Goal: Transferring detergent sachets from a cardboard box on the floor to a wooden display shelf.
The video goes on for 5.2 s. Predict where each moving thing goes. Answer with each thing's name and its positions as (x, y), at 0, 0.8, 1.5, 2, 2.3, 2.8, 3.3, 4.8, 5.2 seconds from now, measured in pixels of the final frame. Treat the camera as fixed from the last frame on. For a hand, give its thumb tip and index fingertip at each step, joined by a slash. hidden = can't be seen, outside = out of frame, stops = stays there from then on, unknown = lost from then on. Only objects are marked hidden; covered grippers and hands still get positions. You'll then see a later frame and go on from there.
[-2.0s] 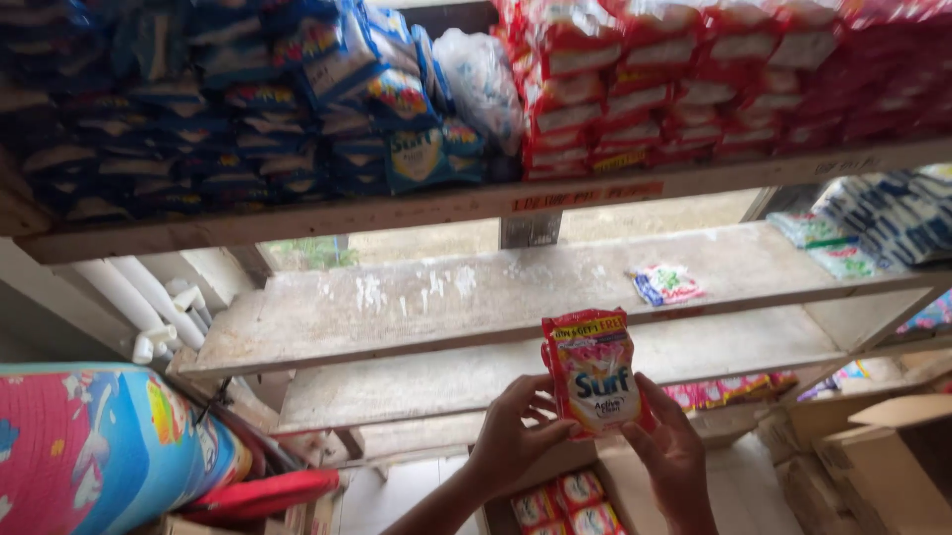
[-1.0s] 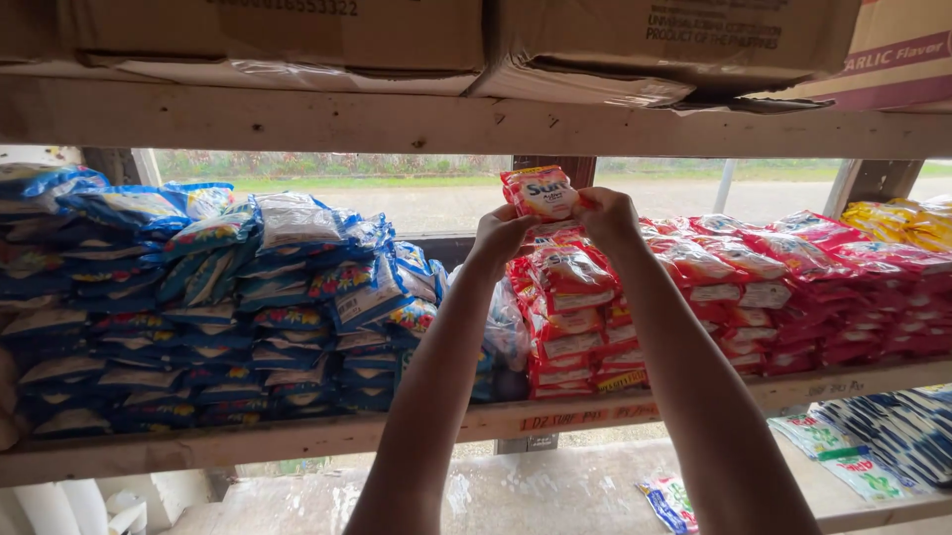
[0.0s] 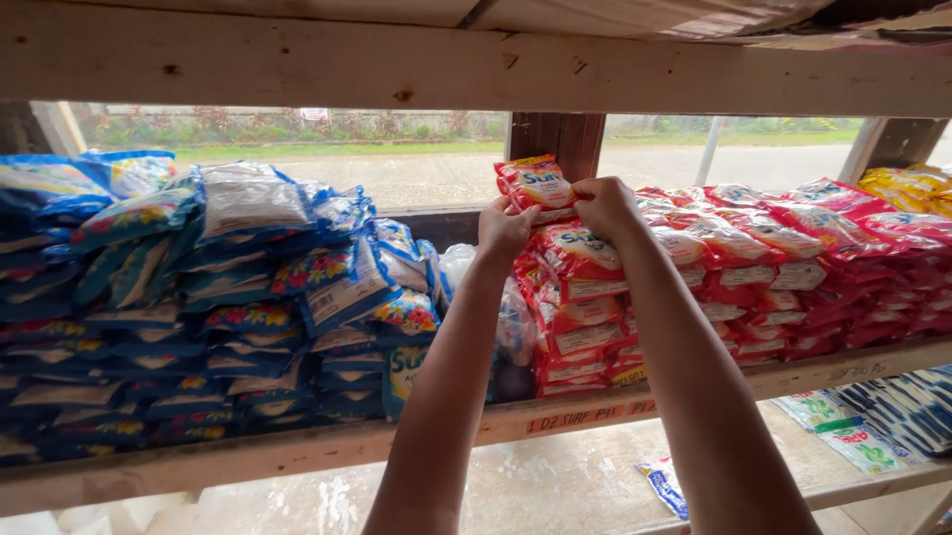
red Surf sachet bundle: (537, 187) (545, 209) stops
red Surf sachet bundle: outside outside outside outside outside outside outside outside (719, 448)
left hand: (538, 203)/(535, 197) (615, 401)/(598, 351) outside outside outside outside outside outside outside/(665, 460)
right hand: (576, 205)/(573, 189) (710, 446)/(701, 417) outside outside outside outside outside outside (774, 496)/(741, 454)

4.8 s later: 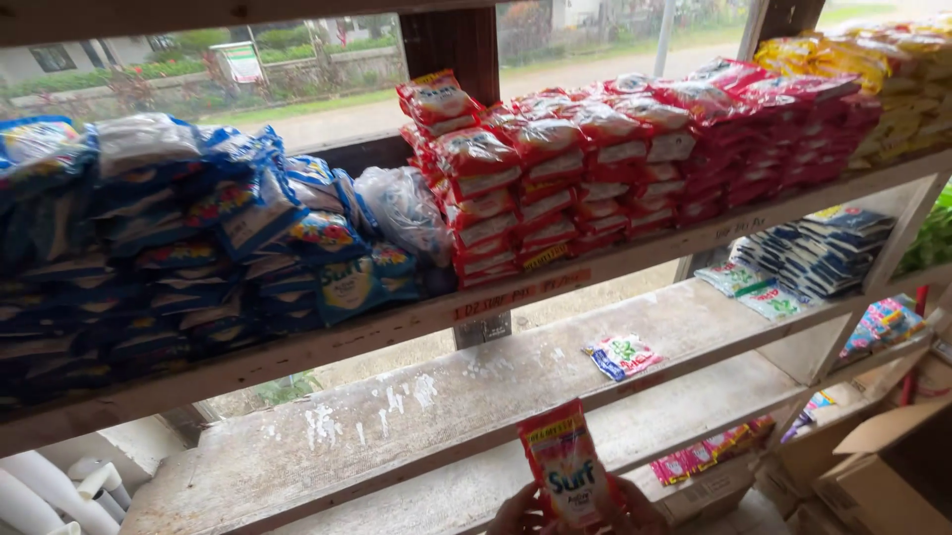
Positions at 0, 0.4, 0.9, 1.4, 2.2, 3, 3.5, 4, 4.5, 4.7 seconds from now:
red Surf sachet bundle: (567, 465) (560, 254) (518, 82) (497, 60) (489, 85) (477, 83) stops
left hand: (557, 519)/(539, 479) (551, 333)/(528, 278) (523, 134)/(497, 111) (496, 97)/(485, 86) (490, 125)/(499, 117) (490, 126)/(489, 120) (531, 222)/(529, 203) outside outside outside
right hand: (601, 510)/(596, 493) (614, 291)/(598, 271) (568, 90)/(556, 92) (535, 70)/(526, 71) (524, 101)/(521, 98) (569, 83)/(553, 67) (647, 341)/(632, 331) outside outside outside

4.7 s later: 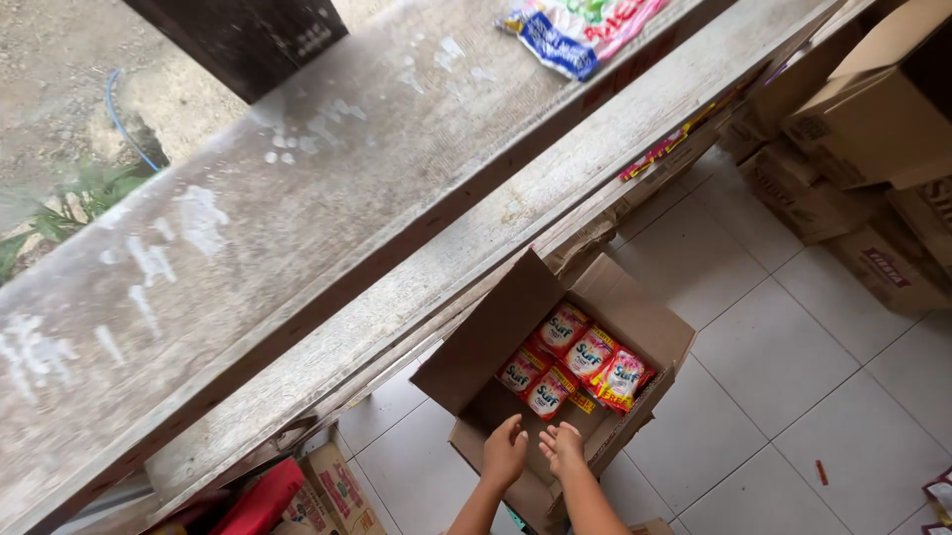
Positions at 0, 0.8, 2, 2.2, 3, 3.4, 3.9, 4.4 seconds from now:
red Surf sachet bundle: (549, 392) (549, 401) hidden hidden (514, 456) hidden hidden hidden

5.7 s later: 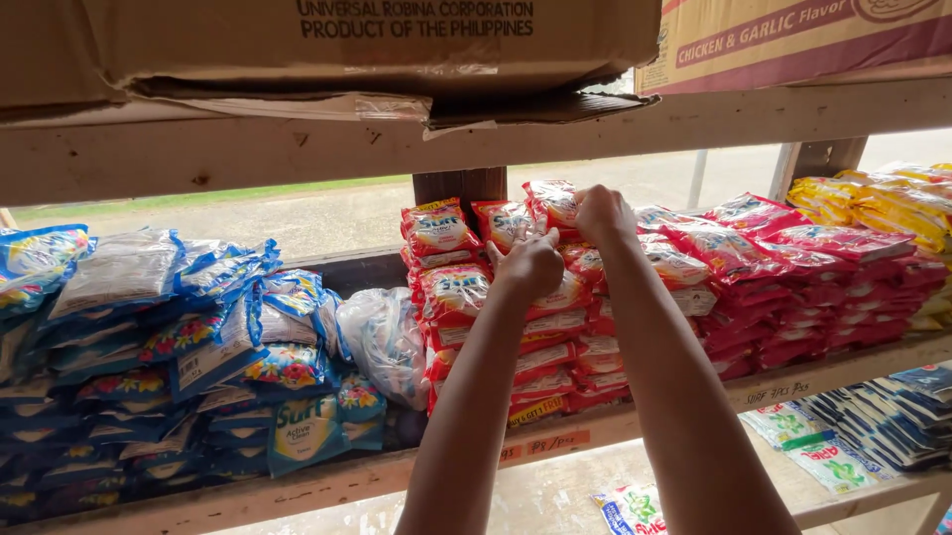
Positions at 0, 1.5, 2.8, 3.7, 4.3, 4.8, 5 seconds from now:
red Surf sachet bundle: (555, 204) hidden hidden hidden hidden (570, 229) (570, 229)
left hand: (541, 258)/(554, 225) outside outside outside outside unknown
right hand: (582, 208)/(575, 201) outside outside outside outside unknown

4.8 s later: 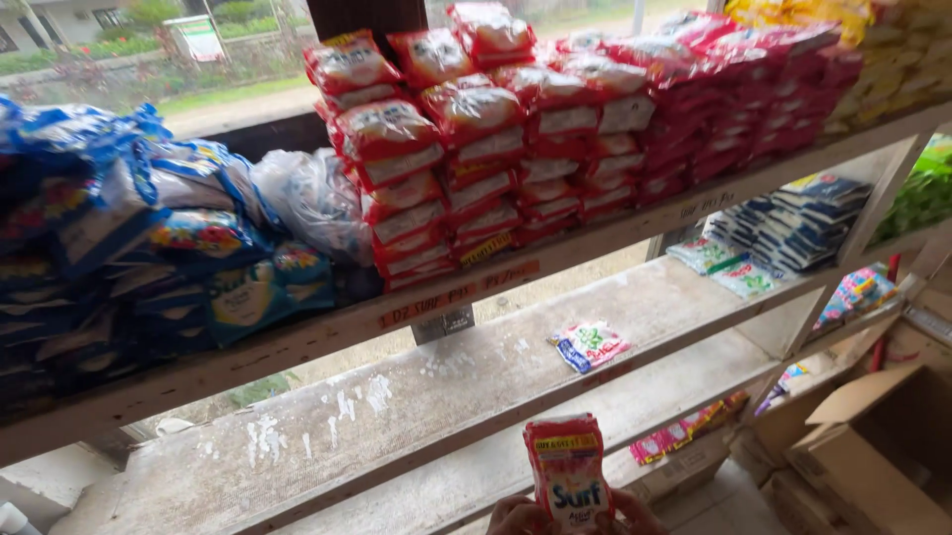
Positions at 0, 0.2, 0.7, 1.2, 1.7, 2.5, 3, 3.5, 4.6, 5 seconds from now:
red Surf sachet bundle: (571, 466) (585, 386) (611, 99) (576, 17) (560, 21) (558, 51) (589, 12) hidden hidden hidden

